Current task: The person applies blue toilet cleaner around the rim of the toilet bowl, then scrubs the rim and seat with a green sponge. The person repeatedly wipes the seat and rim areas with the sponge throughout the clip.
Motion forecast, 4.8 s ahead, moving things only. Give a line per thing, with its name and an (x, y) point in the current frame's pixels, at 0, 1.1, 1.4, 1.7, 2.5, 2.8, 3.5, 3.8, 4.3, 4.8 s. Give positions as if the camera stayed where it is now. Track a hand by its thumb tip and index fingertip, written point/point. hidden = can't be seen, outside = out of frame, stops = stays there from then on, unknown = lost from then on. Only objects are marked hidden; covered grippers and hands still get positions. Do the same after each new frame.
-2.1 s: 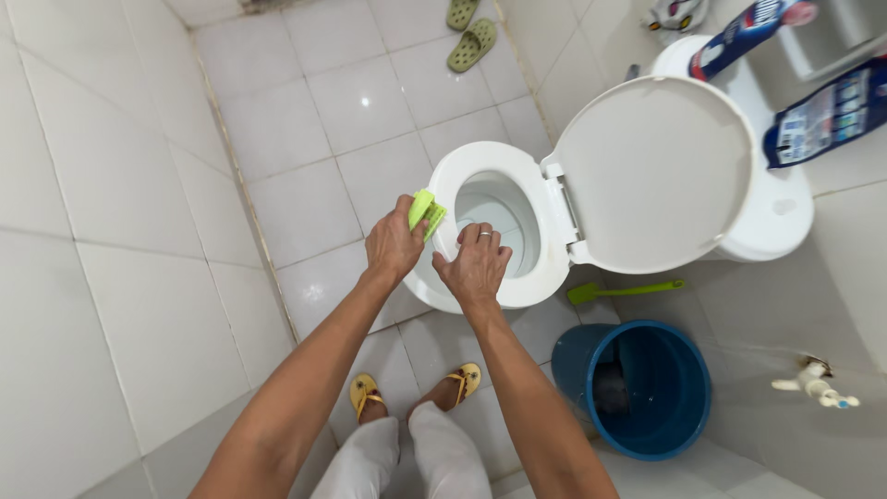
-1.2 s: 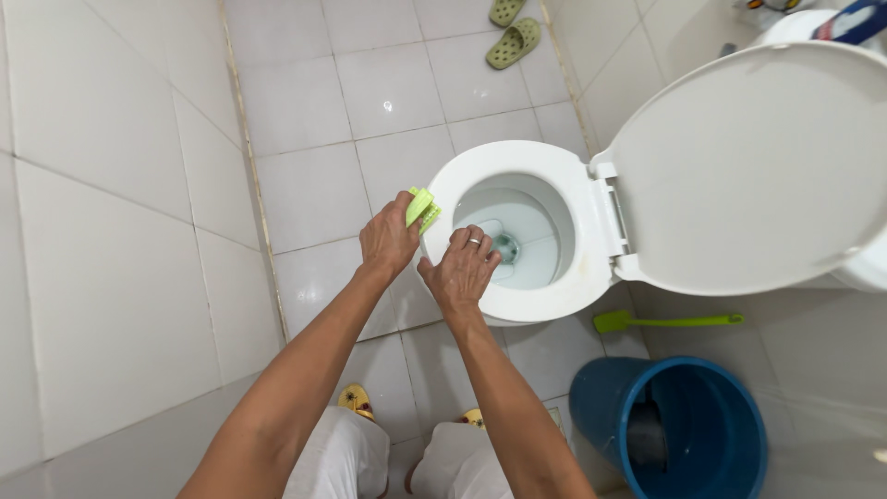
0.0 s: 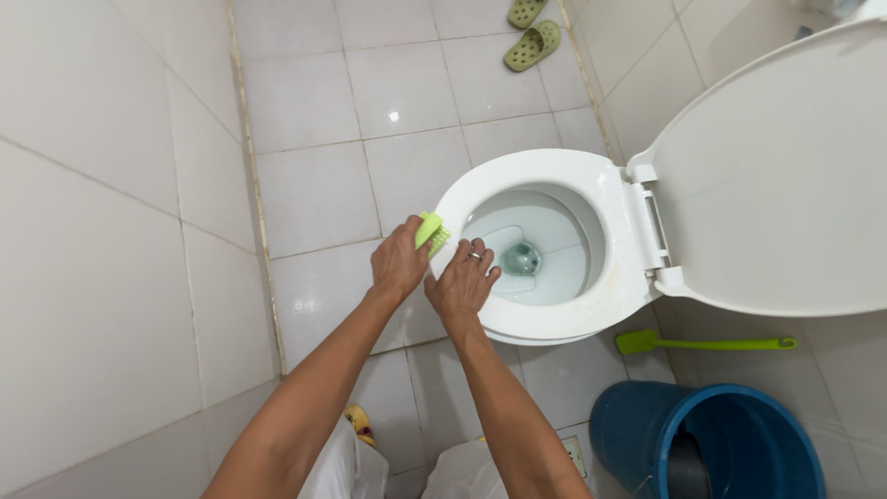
lime green hand scrub brush: (431, 233) (431, 249) (436, 252) (443, 247) (534, 241) (651, 220) outside outside outside outside
left hand: (429, 241)/(421, 226) (426, 258)/(420, 239) (432, 260)/(427, 242) (439, 257)/(434, 235) (534, 258)/(520, 229) (656, 242)/(630, 209) outside outside outside outside
right hand: (435, 281)/(462, 245) (426, 279)/(455, 276) (428, 276)/(457, 280) (427, 293)/(477, 264) (560, 276)/(565, 255) (684, 259)/(682, 238) outside outside outside outside

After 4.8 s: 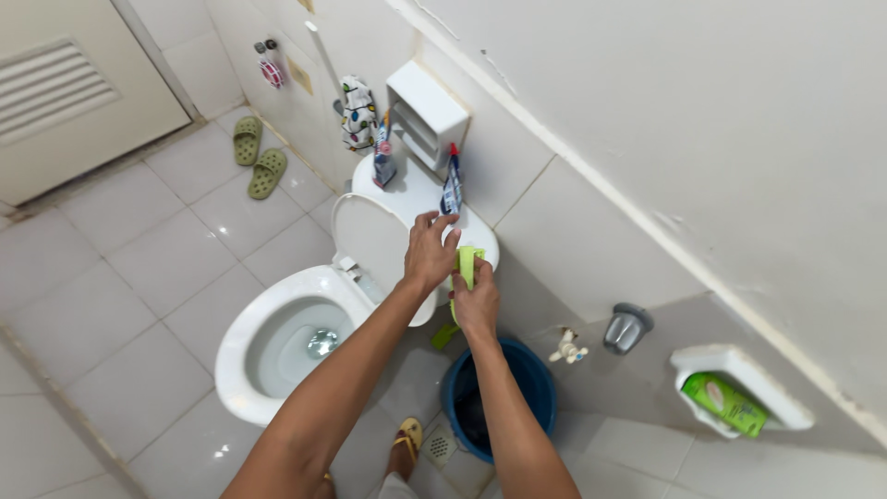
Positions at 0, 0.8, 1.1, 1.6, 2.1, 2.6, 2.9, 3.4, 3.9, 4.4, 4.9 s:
lime green hand scrub brush: (468, 268) (490, 237) (481, 235) (437, 276) (376, 336) (328, 419) (327, 433) (333, 443) (355, 467) (388, 457) (398, 431)
blue toilet cleaner pouch with red spout: (452, 187) (461, 182) (445, 180) (383, 246) (327, 323) (335, 331) (332, 354) (349, 375) (365, 401) (387, 402) (387, 386)
left hand: (458, 232)/(456, 217) (464, 195)/(462, 184) (446, 191)/(446, 178) (376, 254)/(385, 231) (321, 340)/(344, 315) (296, 377)/(275, 335) (309, 390)/(311, 358) (318, 405)/(326, 394) (346, 425)/(352, 403) (377, 411)/(380, 396) (382, 395)/(387, 388)
right hand: (457, 274)/(468, 260) (480, 242)/(491, 232) (460, 246)/(497, 218) (382, 281)/(414, 247) (338, 336)/(353, 335) (322, 366)/(328, 382) (317, 385)/(323, 401) (327, 407)/(337, 395) (349, 428)/(357, 419) (372, 410)/(379, 406) (379, 388)/(389, 390)

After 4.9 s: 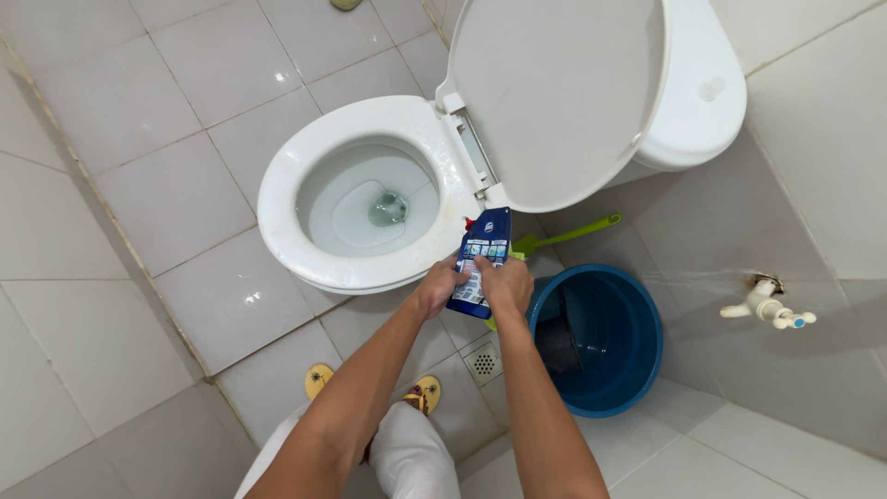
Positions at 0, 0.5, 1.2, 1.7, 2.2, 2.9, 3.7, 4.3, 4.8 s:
lime green hand scrub brush: (492, 322) (491, 294) (484, 239) (469, 232) (450, 211) (448, 244) (459, 235) (472, 274) (477, 239)
blue toilet cleaner pouch with red spout: (481, 262) (484, 234) (425, 274) (415, 286) (411, 280) (370, 296) (411, 273) (461, 231) (462, 201)
left hand: (469, 273)/(474, 267) (470, 244)/(473, 238) (398, 266)/(406, 251) (390, 280)/(398, 267) (383, 271)/(394, 256) (345, 288)/(357, 271) (384, 267)/(389, 250) (445, 215)/(439, 218) (447, 189)/(444, 198)
right hand: (477, 260)/(487, 267) (478, 230)/(490, 239) (482, 227)/(480, 217) (468, 235)/(482, 225) (460, 213)/(458, 195) (454, 246)/(457, 228) (466, 234)/(471, 215) (467, 206)/(469, 223) (470, 177)/(477, 196)

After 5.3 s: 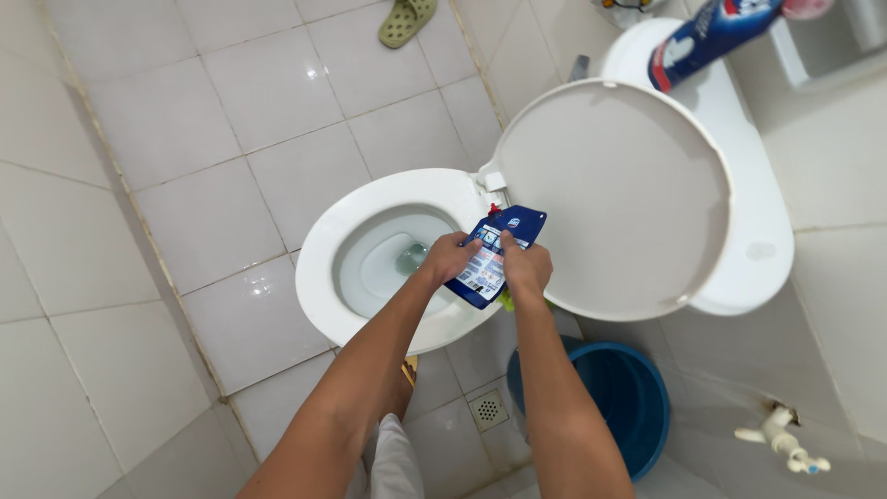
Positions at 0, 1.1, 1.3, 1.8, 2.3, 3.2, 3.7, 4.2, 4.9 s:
lime green hand scrub brush: (506, 299) (433, 249) (422, 251) (389, 275) (371, 329) hidden hidden hidden hidden
blue toilet cleaner pouch with red spout: (492, 255) (406, 213) (394, 215) (357, 243) (338, 295) (338, 365) (349, 388) (376, 415) (426, 430)
left hand: (478, 243)/(474, 247) (391, 207)/(397, 214) (377, 210)/(383, 216) (339, 240)/(348, 243) (321, 290)/(331, 291) (321, 359)/(333, 355) (335, 376)/(344, 370) (363, 399)/(371, 391) (415, 413)/(418, 407)
right hand: (505, 235)/(510, 251) (402, 187)/(417, 199) (386, 190)/(403, 202) (342, 221)/(363, 231) (321, 276)/(344, 281) (322, 349)/(349, 357) (335, 375)/(360, 378) (364, 407)/(385, 405) (423, 424)/(437, 430)

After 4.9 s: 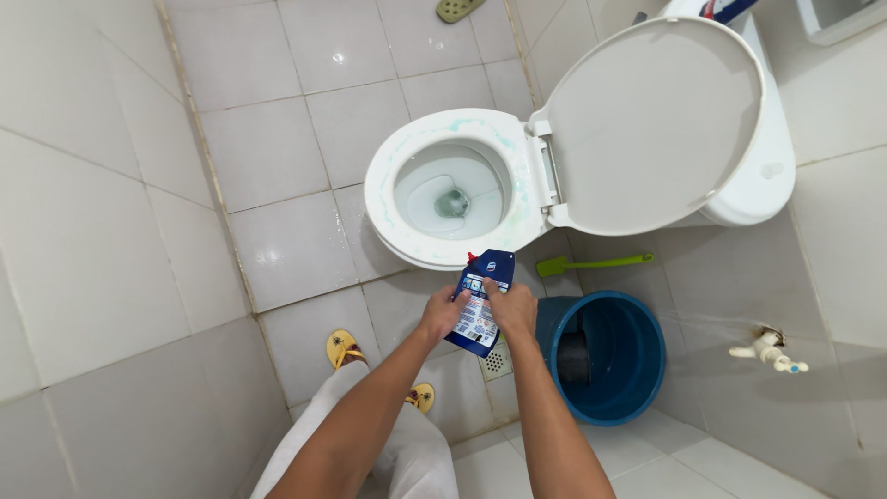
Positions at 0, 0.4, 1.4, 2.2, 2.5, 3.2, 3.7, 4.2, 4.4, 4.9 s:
lime green hand scrub brush: hidden (531, 338) hidden (691, 259) (736, 234) (791, 185) (807, 183) (813, 160) (814, 147) (847, 92)
blue toilet cleaner pouch with red spout: (480, 301) (510, 302) (517, 291) (688, 201) (748, 170) (769, 136) (780, 134) (786, 110) (791, 97) (785, 88)
left hand: (467, 292)/(466, 295) (498, 291)/(495, 295) (500, 277)/(495, 271) (685, 160)/(684, 167) (752, 123)/(750, 136) (740, 129)/(695, 129) (740, 122)/(731, 130) (748, 105)/(739, 116) (768, 99)/(735, 113) (805, 49)/(795, 45)
right hand: (486, 280)/(493, 294) (519, 281)/(525, 292) (533, 268)/(539, 274) (712, 212)/(689, 219) (775, 195)/(748, 195) (857, 146)/(809, 156) (872, 141)/(824, 147) (871, 115)/(828, 131) (871, 100)/(828, 116) (835, 94)/(811, 109)

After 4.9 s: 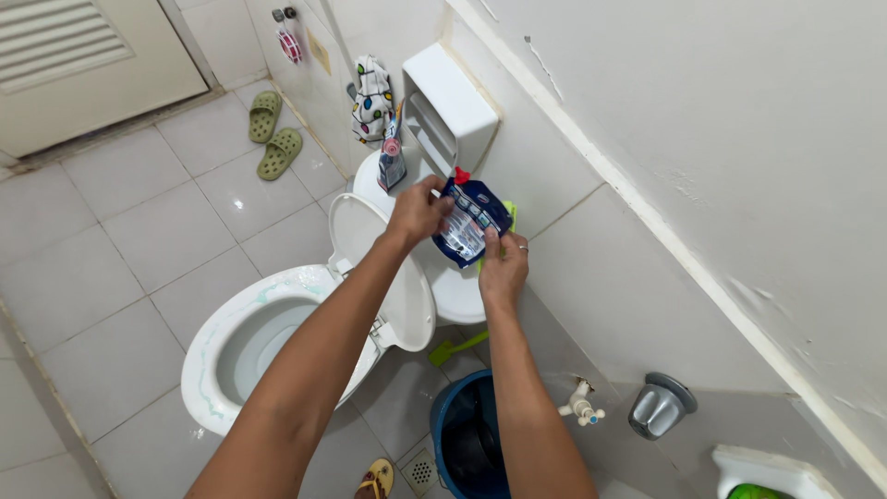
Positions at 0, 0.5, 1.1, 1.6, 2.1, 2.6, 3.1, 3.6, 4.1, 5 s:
lime green hand scrub brush: (504, 222) (511, 249) (504, 246) (500, 249) (493, 246) (466, 257) (395, 292) (331, 374) (336, 384) (348, 382)
blue toilet cleaner pouch with red spout: (470, 222) (475, 202) (476, 188) (487, 203) (489, 195) (496, 201) stops
left hand: (450, 202)/(447, 197) (454, 186)/(449, 185) (459, 201)/(446, 183) (465, 191)/(457, 181) (459, 197)/(445, 175) (443, 219)/(446, 211) (378, 272)/(387, 262) (309, 363)/(319, 349) (315, 390)/(329, 371) (336, 403)/(340, 386)
right hand: (490, 230)/(490, 238) (495, 257)/(503, 241) (490, 256)/(494, 240) (488, 256)/(491, 241) (481, 254)/(485, 239) (464, 266)/(461, 244) (394, 300)/(390, 280) (329, 384)/(329, 365) (318, 398)/(342, 363) (342, 397)/(354, 380)

